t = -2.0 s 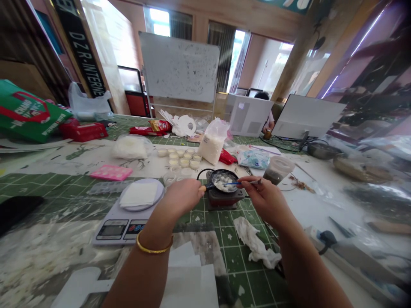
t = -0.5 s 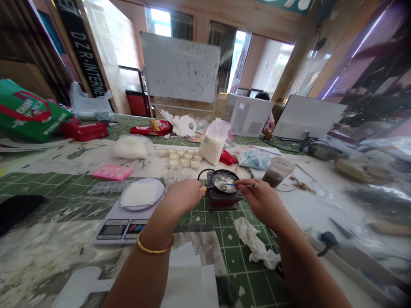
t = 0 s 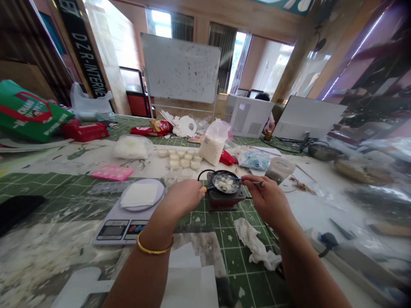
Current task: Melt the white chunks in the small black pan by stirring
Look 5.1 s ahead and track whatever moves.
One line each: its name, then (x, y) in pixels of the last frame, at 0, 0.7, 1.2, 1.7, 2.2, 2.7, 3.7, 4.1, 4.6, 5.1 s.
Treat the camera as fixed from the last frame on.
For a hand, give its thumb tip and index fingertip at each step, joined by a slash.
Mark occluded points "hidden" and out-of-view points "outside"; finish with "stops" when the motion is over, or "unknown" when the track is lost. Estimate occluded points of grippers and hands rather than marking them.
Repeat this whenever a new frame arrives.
right hand: (245, 182)/(240, 180) (239, 184)/(233, 182) (240, 185)/(233, 182) (246, 184)/(239, 182) (243, 185)/(237, 184) (247, 184)/(241, 184) (248, 182)/(243, 183) (247, 181)/(242, 183) (252, 180)/(248, 183) (251, 182)/(246, 184)

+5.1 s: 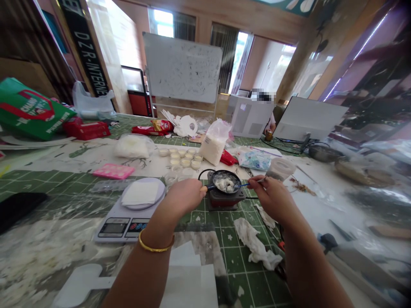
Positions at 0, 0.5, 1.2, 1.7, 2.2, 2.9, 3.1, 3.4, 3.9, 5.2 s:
thin blue stirring spoon: (245, 184) (230, 186) (237, 182) (235, 182) (230, 184) (237, 181) (234, 183) (233, 183) (231, 183) (241, 182)
right hand: (251, 182)/(247, 184) (241, 185)/(235, 184) (244, 183)/(238, 180) (243, 183)/(237, 180) (237, 187)/(231, 184) (239, 185)/(232, 181) (240, 185)/(233, 183) (240, 184)/(233, 181) (239, 185)/(233, 182) (245, 184)/(239, 183)

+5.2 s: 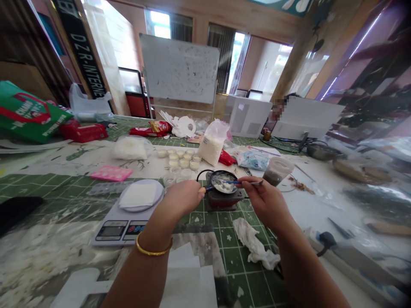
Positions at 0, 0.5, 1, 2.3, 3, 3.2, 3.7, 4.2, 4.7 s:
thin blue stirring spoon: (238, 182) (237, 183) (236, 185) (237, 180) (228, 186) (231, 184) (237, 180) (236, 180) (230, 183)

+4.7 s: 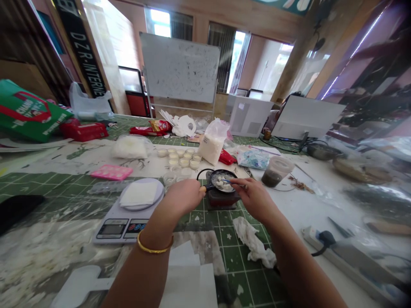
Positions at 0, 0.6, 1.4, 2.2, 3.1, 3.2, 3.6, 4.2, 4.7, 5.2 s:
thin blue stirring spoon: (231, 182) (236, 184) (238, 184) (240, 182) (238, 183) (243, 180) (236, 183) stops
right hand: (237, 184)/(231, 181) (245, 183)/(240, 184) (244, 183)/(239, 185) (245, 181)/(241, 181) (245, 182)/(240, 184) (246, 180)/(241, 179) (243, 181)/(238, 182) (244, 180)/(239, 180) (241, 182)/(235, 182) (240, 181)/(235, 181)

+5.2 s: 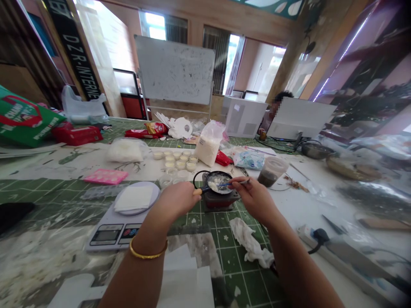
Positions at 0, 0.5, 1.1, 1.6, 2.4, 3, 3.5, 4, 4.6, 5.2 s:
thin blue stirring spoon: (231, 182) (228, 182) (228, 185) (225, 185) (234, 167) (234, 163) (237, 180) (233, 174) stops
left hand: (200, 196)/(190, 202) (201, 194)/(191, 202) (200, 195)/(189, 202) (200, 197)/(190, 202) (201, 196)/(192, 201) (199, 189)/(192, 197) (199, 188)/(194, 196) (201, 191)/(194, 199) (201, 191)/(194, 198) (199, 193)/(194, 198)
right hand: (235, 182)/(230, 182) (232, 185)/(226, 182) (235, 185)/(229, 185) (232, 185)/(226, 183) (234, 162)/(230, 171) (234, 156)/(235, 164) (237, 172)/(234, 179) (234, 172)/(230, 176) (236, 174)/(232, 177) (235, 175)/(231, 178)

